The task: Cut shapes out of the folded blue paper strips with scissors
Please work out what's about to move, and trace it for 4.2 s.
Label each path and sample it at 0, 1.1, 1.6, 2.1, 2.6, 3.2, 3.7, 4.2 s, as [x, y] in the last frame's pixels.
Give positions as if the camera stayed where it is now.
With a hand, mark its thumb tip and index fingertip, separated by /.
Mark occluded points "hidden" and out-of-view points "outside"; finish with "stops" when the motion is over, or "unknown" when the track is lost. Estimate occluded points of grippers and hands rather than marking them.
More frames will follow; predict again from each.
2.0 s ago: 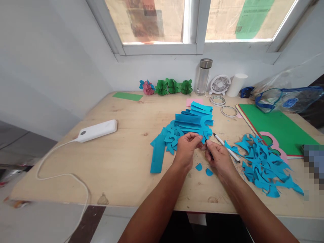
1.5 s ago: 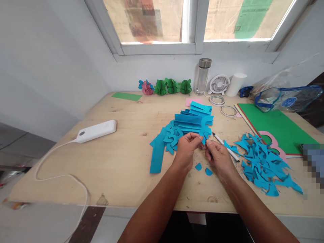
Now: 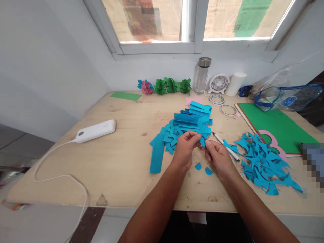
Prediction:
small black scissors: [207, 148] [209, 149] [209, 149] [208, 150] [208, 149] [219, 139] [220, 140] hidden
left hand: [203, 135]/[198, 139] [205, 136]/[200, 139] [206, 136]/[200, 139] [204, 135]/[201, 139] [205, 135]/[202, 139] [206, 137]/[201, 140] [200, 133]/[196, 138] [195, 133]/[193, 134]
right hand: [205, 140]/[207, 154] [207, 140]/[208, 153] [208, 140]/[209, 153] [208, 140]/[206, 151] [207, 140]/[209, 152] [210, 139]/[209, 140] [209, 140]/[210, 144] unknown

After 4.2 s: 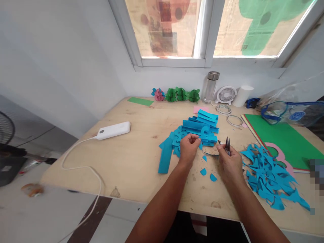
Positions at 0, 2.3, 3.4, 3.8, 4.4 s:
curved blue paper cutout: [206, 135] [186, 143] [186, 143] [186, 143] hidden
left hand: [201, 139]/[199, 140] [177, 139]/[176, 140] [172, 135]/[172, 139] [173, 136]/[171, 139] [166, 162]/[162, 158]

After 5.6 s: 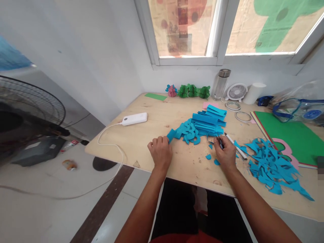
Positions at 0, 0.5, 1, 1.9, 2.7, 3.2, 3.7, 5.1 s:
small black scissors: [220, 142] [221, 143] [220, 143] [218, 142] [218, 142] [218, 144] [221, 139] [213, 135]
long stack of folded blue strips: [171, 138] [173, 147] [176, 144] [174, 148] stops
short folded blue paper strip: hidden hidden hidden [176, 130] [169, 128] [202, 132] [205, 136] [201, 120]
left hand: [168, 145]/[169, 144] [172, 154]/[173, 149] [174, 153]/[176, 150] [174, 131]/[174, 132] [167, 131]/[164, 132] [201, 134]/[197, 136] [209, 142]/[203, 140] [207, 121]/[206, 123]
right hand: [214, 140]/[215, 144] [215, 140]/[214, 143] [214, 140]/[215, 143] [213, 141]/[213, 143] [213, 141]/[213, 143] [210, 141]/[208, 140] [213, 139]/[214, 142] [215, 127]/[209, 136]

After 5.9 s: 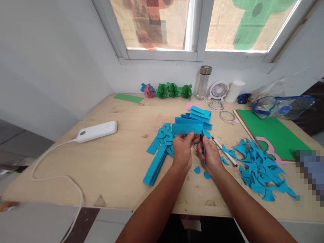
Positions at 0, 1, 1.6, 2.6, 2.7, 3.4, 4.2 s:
left hand: [197, 131]/[194, 131] [198, 132]/[196, 132] [198, 132]/[196, 132] [197, 133]/[194, 133] [197, 132]/[194, 135] [201, 133]/[200, 136] [201, 135]/[201, 138]

